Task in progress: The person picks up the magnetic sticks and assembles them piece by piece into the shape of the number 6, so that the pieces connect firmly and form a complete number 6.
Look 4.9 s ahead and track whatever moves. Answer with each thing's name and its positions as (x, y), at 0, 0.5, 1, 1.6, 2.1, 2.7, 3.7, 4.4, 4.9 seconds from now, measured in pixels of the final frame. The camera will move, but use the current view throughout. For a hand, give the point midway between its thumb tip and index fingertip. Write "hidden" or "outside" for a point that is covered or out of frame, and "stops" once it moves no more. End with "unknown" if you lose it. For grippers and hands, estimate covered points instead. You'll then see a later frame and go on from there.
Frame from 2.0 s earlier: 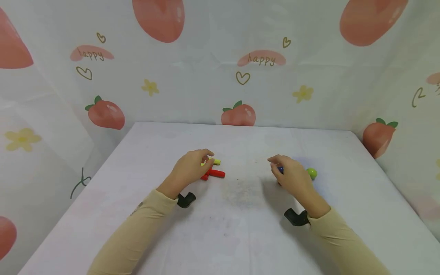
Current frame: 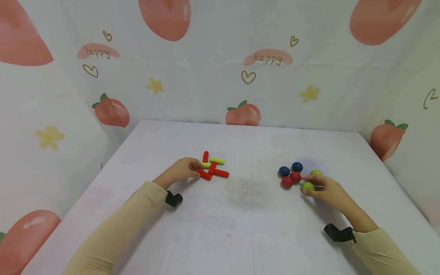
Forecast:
red magnetic stick: (205, 175) (204, 175) (204, 176) (224, 167) (244, 181) stops
green magnetic ball: (307, 188) (307, 187) (308, 187) (308, 188) (308, 187) (308, 187) (308, 187) (289, 176) (265, 180)
left hand: (199, 173) (199, 175) (198, 177) (219, 171) (239, 184) stops
right hand: (302, 186) (303, 189) (303, 189) (302, 189) (302, 189) (303, 189) (303, 188) (284, 176) (262, 181)

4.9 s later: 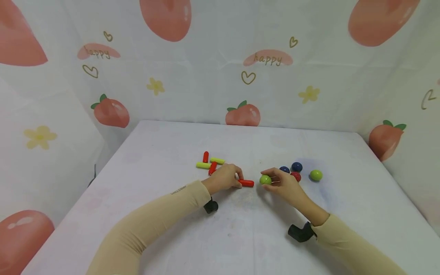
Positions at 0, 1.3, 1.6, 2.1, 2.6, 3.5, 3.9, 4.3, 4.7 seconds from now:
right hand: (262, 181) (255, 185) (255, 185) (255, 184) (265, 176) (285, 178) (282, 185) (280, 189) (280, 189)

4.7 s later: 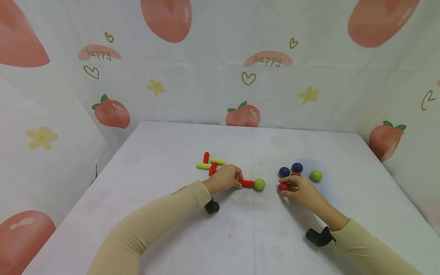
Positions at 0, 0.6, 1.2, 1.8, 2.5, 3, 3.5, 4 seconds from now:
red magnetic ball: (284, 187) (281, 178) (262, 181) (251, 196) stops
right hand: (280, 189) (277, 178) (259, 182) (248, 199) (246, 201) unknown

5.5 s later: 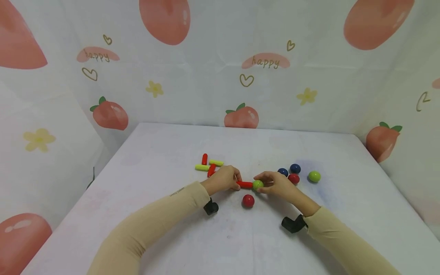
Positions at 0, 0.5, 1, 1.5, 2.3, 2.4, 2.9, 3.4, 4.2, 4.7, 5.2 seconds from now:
red magnetic ball: (248, 201) (248, 201) (248, 201) (248, 201) (243, 190) (240, 187) (230, 181) stops
left hand: (239, 188) (239, 181) (248, 192) (251, 204) (245, 192) (242, 189) (231, 182) (229, 181) (231, 183) stops

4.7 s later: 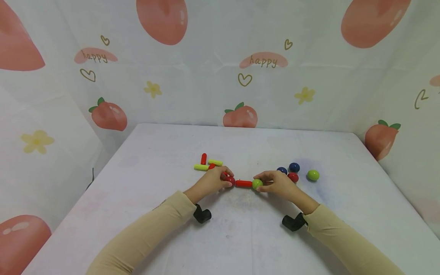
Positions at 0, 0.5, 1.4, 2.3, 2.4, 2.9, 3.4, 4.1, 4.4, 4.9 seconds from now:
left hand: (231, 183) (231, 183) (231, 183) (220, 168) (220, 169) (221, 174) (220, 177) (221, 179) (221, 177) (219, 167)

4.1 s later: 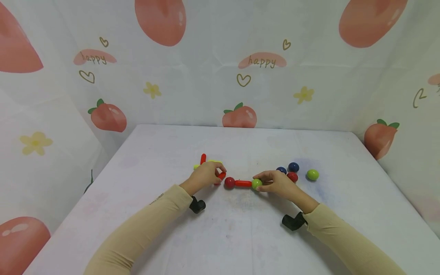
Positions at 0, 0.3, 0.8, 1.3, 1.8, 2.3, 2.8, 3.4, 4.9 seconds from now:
red magnetic stick: (220, 178) (220, 178) (220, 168) (225, 182) (226, 198) stops
left hand: (221, 179) (220, 178) (219, 167) (225, 182) (226, 199) stops

